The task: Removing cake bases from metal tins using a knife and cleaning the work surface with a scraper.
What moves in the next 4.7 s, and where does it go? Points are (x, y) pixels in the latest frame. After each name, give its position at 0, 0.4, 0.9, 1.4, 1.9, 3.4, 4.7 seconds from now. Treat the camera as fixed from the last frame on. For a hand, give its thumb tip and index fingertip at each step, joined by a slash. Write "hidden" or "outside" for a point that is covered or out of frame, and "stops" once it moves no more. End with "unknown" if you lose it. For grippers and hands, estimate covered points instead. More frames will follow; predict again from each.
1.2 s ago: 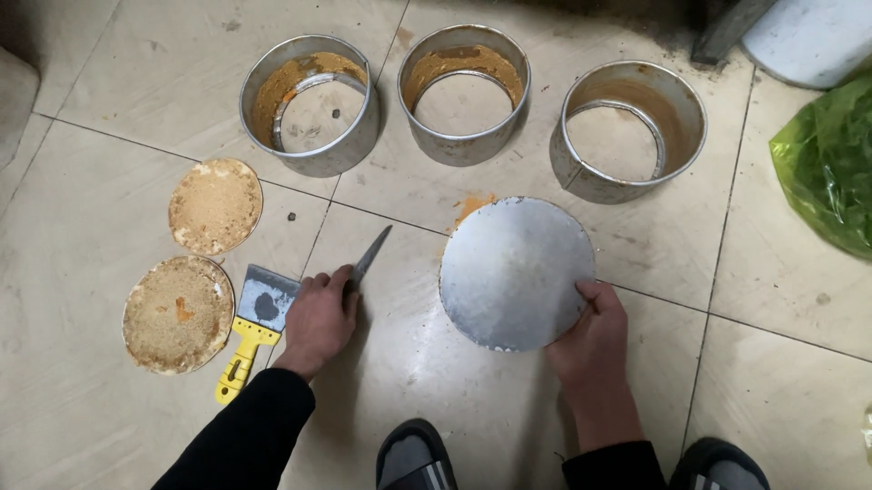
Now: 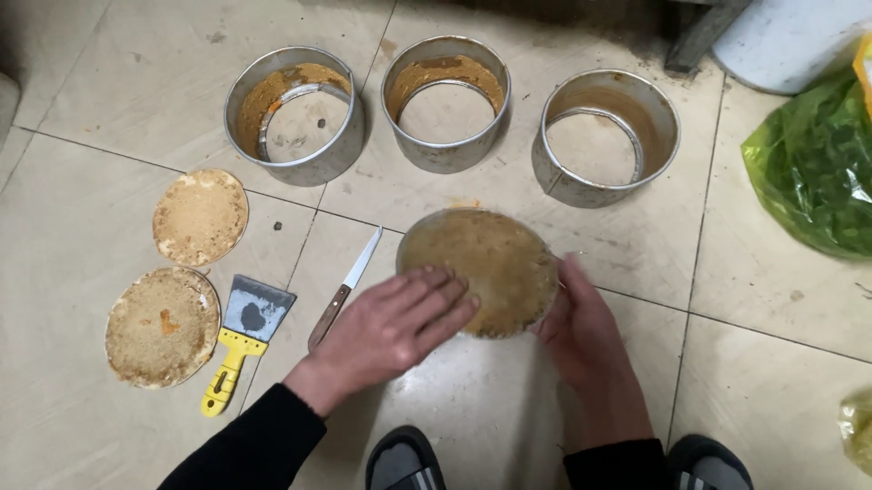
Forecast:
round metal cake base plate: (478, 271) (496, 255) (540, 234) (648, 84) (616, 108) (582, 123) (600, 119)
left hand: (462, 315)/(479, 299) (416, 288)/(408, 284) (439, 250)/(426, 276) (465, 220)/(473, 215) (465, 219)/(468, 215) (425, 275)/(425, 266) (552, 280)/(549, 197)
right hand: (575, 261)/(528, 268) (564, 271)/(559, 255) (610, 223)/(615, 215) (723, 88)/(729, 70) (678, 94)/(715, 39) (558, 144)/(564, 142) (583, 186)/(516, 202)

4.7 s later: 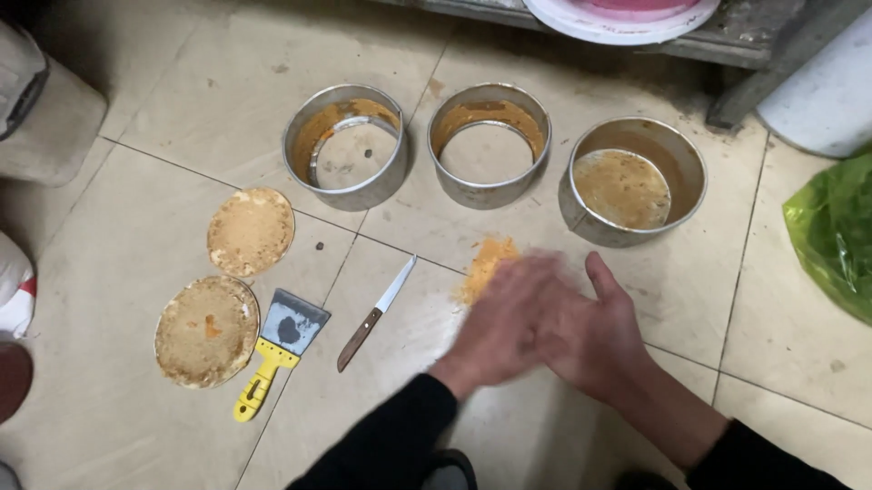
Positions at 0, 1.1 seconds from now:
left hand: (554, 344)/(558, 263) (441, 170)/(425, 172)
right hand: (594, 254)/(528, 261) (611, 226)/(612, 218)

